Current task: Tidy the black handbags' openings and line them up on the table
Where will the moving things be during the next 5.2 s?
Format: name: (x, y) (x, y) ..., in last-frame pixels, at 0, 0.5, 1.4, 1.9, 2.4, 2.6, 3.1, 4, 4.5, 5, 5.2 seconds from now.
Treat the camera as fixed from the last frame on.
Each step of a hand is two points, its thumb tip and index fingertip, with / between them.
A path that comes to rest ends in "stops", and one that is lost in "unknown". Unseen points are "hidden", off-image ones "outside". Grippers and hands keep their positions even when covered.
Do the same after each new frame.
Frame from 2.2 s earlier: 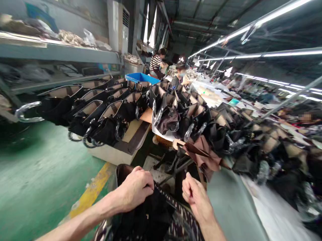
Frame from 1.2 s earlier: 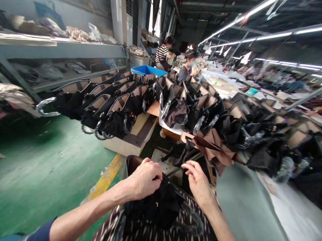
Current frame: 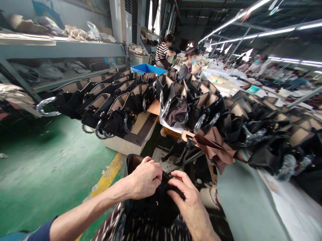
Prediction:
black handbag: (153, 203) (154, 203) (155, 201) (154, 201) (155, 201) (156, 201) (156, 202) (157, 202) stops
left hand: (157, 181)/(158, 188) (160, 183)/(163, 183) (157, 178)/(157, 182) (160, 180)/(168, 180) (164, 179)/(163, 185) (164, 180)/(163, 184) (164, 177)/(162, 184) (162, 180)/(163, 181) (164, 173)/(161, 174) (162, 171)/(160, 174) (162, 171)/(160, 175)
right hand: (172, 190)/(167, 185) (173, 188)/(168, 190) (177, 187)/(174, 179) (175, 186)/(168, 186) (176, 186)/(174, 188) (176, 185)/(175, 177) (175, 185)/(171, 184) (174, 181)/(169, 183) (178, 183)/(177, 192) stops

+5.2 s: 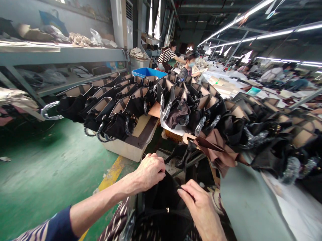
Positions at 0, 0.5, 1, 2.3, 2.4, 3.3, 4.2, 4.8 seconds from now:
black handbag: (161, 206) (169, 207) (171, 216) (171, 217) (170, 216) (167, 215) (170, 215) (171, 215)
left hand: (163, 175)/(162, 178) (169, 175)/(168, 176) (168, 181)/(167, 185) (170, 182)/(170, 186) (169, 182)/(169, 185) (148, 197)/(155, 203) (158, 181)/(169, 180) (167, 182)/(174, 173)
right hand: (180, 188)/(180, 196) (190, 189)/(196, 202) (191, 192)/(190, 203) (180, 191)/(179, 192) (180, 188)/(178, 192) (188, 189)/(188, 198) (189, 194)/(188, 203) (191, 193)/(190, 200)

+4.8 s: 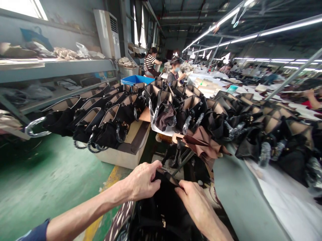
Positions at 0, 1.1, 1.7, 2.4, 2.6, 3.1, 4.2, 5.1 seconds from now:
black handbag: (162, 211) (163, 211) (166, 209) (171, 213) (167, 213) (165, 209) (153, 199) (153, 199)
left hand: (156, 181)/(162, 172) (161, 173)/(159, 175) (165, 171)/(168, 169) (168, 176)/(172, 177) (167, 179)/(171, 180) (173, 178)/(174, 176) (134, 176)/(147, 178) (139, 178)/(149, 180)
right hand: (180, 188)/(180, 195) (179, 188)/(184, 199) (181, 188)/(189, 197) (187, 191)/(196, 197) (185, 189)/(183, 195) (178, 180)/(176, 188) (187, 187)/(191, 195) (177, 186)/(168, 181)

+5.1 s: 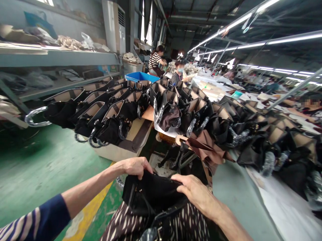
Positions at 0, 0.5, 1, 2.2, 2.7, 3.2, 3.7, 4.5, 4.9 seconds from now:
black handbag: (156, 201) (157, 202) (157, 195) (155, 191) (154, 194) (153, 195) stops
left hand: (142, 179)/(152, 181) (144, 182)/(155, 183) (142, 177)/(150, 172) (143, 166)/(144, 169) (145, 169)/(147, 171) unknown
right hand: (181, 190)/(171, 183) (176, 188)/(167, 177) (173, 182)/(170, 184) (170, 180)/(169, 185) (168, 180)/(172, 184) (165, 174)/(175, 180) (161, 172)/(168, 178) (154, 173)/(164, 176) (153, 174)/(163, 176)

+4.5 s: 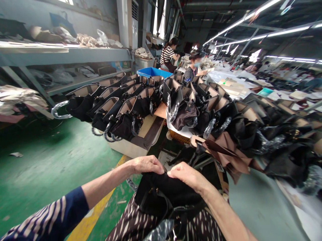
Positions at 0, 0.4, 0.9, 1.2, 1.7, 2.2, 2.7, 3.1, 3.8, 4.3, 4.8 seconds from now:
left hand: (163, 174)/(163, 179) (163, 175)/(161, 181) (166, 175)/(162, 180) (166, 175)/(161, 180) (156, 177)/(160, 175) (153, 171)/(156, 171) (150, 166)/(150, 170) (161, 174)/(160, 170) (172, 175)/(169, 177) (173, 173)/(169, 176) (179, 174)/(175, 176)
right hand: (169, 175)/(180, 180) (169, 177)/(179, 180) (171, 176)/(177, 182) (174, 179)/(173, 184) (174, 175)/(175, 181) (161, 172)/(159, 177) (174, 173)/(176, 181) (182, 179)/(180, 183) (178, 175)/(180, 183) (190, 176)/(188, 182) (187, 171)/(185, 179)

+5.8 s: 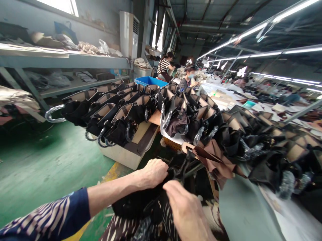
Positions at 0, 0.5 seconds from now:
black handbag: (148, 201) (159, 207)
left hand: (166, 174)/(162, 177) (161, 169)/(157, 169)
right hand: (169, 192)/(160, 186) (181, 205)/(178, 204)

